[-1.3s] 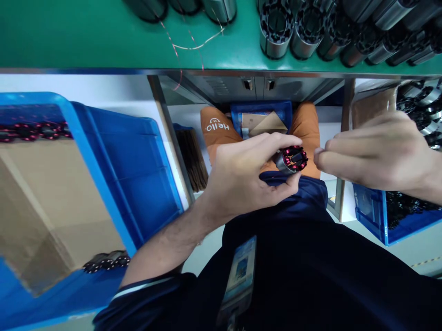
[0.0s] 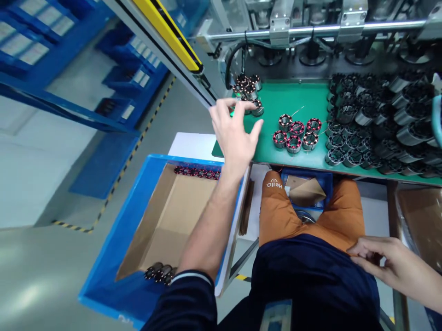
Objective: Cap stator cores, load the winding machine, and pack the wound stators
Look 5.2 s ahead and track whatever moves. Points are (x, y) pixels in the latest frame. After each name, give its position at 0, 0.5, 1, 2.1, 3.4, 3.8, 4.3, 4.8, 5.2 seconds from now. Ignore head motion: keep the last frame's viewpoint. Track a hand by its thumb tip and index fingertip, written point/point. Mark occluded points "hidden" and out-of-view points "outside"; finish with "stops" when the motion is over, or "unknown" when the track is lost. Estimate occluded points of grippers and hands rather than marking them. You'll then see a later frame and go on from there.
stator with copper windings: (256, 108) (299, 140) (363, 208) (380, 193) (347, 213) (345, 217) (334, 210) (332, 211) (335, 216)
left hand: (272, 124)/(261, 111) (303, 155)/(295, 129) (348, 223)/(360, 226) (325, 217)/(332, 209) (353, 242)/(334, 191) (350, 226)/(351, 198) (352, 216)/(340, 200) (368, 236)/(344, 199) (346, 219)/(344, 206)
right hand: (348, 257)/(351, 264) (352, 230)/(348, 226) (363, 203)/(343, 181) (377, 191)/(367, 173) (342, 215)/(342, 187) (335, 222)/(337, 199) (347, 218)/(349, 210) (344, 216)/(338, 203) (340, 211)/(331, 207)

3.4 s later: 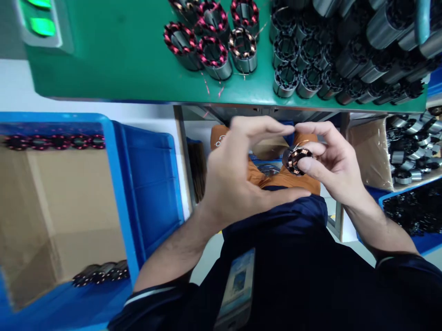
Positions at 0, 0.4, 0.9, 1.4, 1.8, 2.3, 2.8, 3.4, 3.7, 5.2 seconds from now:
stator with copper windings: (299, 160) (295, 166) (281, 160) (277, 162) (285, 166) (290, 162) (289, 176) (288, 174) (296, 172) (291, 175)
left hand: (305, 191)/(281, 132) (304, 174)/(303, 139) (304, 163)/(289, 145) (322, 183)/(293, 142) (299, 167)/(297, 152) (284, 159)/(290, 157) (302, 191)/(305, 173) (292, 183)/(301, 171) (306, 187)/(309, 175) (288, 178)/(299, 179)
right hand: (293, 164)/(294, 128) (286, 174)/(289, 144) (299, 167)/(302, 156) (294, 165)/(289, 150) (291, 159)/(284, 157) (298, 180)/(304, 176) (315, 174)/(311, 166) (307, 192)/(336, 183) (303, 198)/(315, 192) (319, 182)/(317, 180)

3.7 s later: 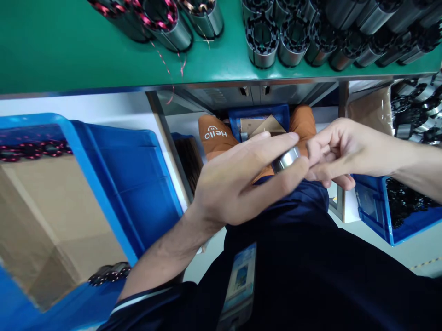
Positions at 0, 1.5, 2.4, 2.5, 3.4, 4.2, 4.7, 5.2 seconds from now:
stator with copper windings: (286, 159) (281, 162) (71, 15) stops
stator with copper windings: hidden hidden outside outside (297, 138) (300, 137) (298, 152) (286, 161)
left hand: (300, 175)/(302, 161) (278, 167)/(289, 166) outside outside unknown
right hand: (295, 188)/(311, 179) (312, 168)/(312, 166) (311, 176)/(312, 176) (311, 177)/(311, 176) (284, 141)/(266, 119) (298, 150)/(288, 111) (299, 164)/(289, 116) (281, 179)/(270, 134)

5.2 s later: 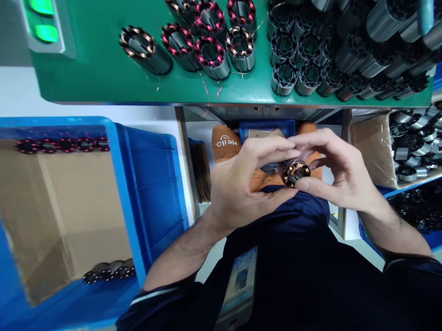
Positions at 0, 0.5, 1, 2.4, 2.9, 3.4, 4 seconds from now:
stator with copper windings: (296, 173) (284, 160) (277, 162) (297, 176) (292, 173) stops
left hand: (311, 195)/(303, 149) (316, 171)/(294, 145) (312, 169)/(291, 151) (306, 185)/(314, 176) (304, 183)/(309, 171) (295, 182)/(309, 169) (296, 178)/(309, 166)
right hand: (292, 187)/(286, 149) (302, 172)/(306, 154) (297, 162)/(291, 153) (321, 171)/(317, 177) (334, 157)/(371, 152) (309, 182)/(338, 187) (312, 180)/(342, 184)

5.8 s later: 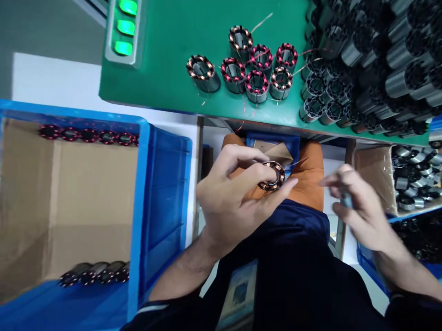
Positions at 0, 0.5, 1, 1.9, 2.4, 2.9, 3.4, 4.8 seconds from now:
stator with copper windings: (271, 175) (281, 181) (274, 185) (274, 161) (279, 163) (217, 169) (41, 263) hidden
wire cutters with light blue handles: hidden (311, 187) (304, 189) (294, 178) (297, 176) (293, 168) (294, 174) (285, 185)
left hand: (292, 175)/(278, 181) (297, 178)/(287, 186) (289, 181)/(279, 190) (277, 160)/(273, 167) (286, 165)/(280, 172) (217, 172)/(219, 173) (55, 255)/(53, 256) unknown

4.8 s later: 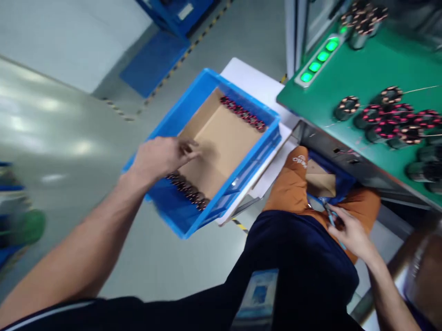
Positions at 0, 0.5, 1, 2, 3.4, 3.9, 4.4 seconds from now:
stator with copper windings: (347, 108) (346, 105) (362, 200) (358, 186) (307, 163) (178, 166) hidden
wire cutters with light blue handles: (331, 217) (343, 227) (378, 226) (360, 208) (356, 202) (349, 207) (342, 210)
right hand: (329, 223)/(325, 207) (340, 232)/(334, 210) (363, 236)/(374, 201) (350, 216)/(354, 188) (344, 205)/(346, 190) (339, 209)/(341, 199) (335, 216)/(339, 201)

